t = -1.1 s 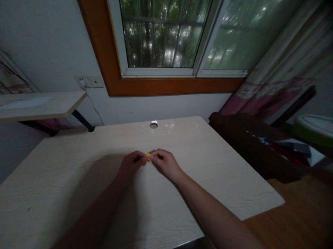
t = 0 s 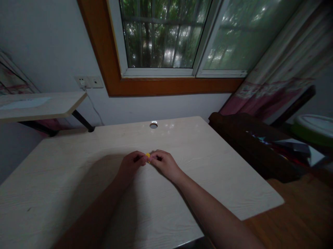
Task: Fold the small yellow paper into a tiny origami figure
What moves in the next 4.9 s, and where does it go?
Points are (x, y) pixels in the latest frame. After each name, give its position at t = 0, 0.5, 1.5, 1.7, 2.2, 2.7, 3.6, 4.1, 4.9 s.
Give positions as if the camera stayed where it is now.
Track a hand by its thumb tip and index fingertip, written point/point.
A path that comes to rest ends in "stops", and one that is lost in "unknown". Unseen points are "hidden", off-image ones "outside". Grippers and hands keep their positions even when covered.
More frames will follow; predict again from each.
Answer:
left hand: (146, 157)/(146, 160) (146, 156)/(146, 159) (149, 160)/(149, 161) (148, 160)/(148, 162) (151, 162)/(150, 160) (147, 159)/(147, 162) stops
right hand: (149, 159)/(149, 161) (149, 158)/(149, 161) (152, 154)/(151, 156) (151, 155)/(150, 156) (154, 151)/(153, 154) (155, 151)/(154, 154) (152, 155)/(153, 150) (153, 156)/(156, 150) (150, 160)/(152, 156)

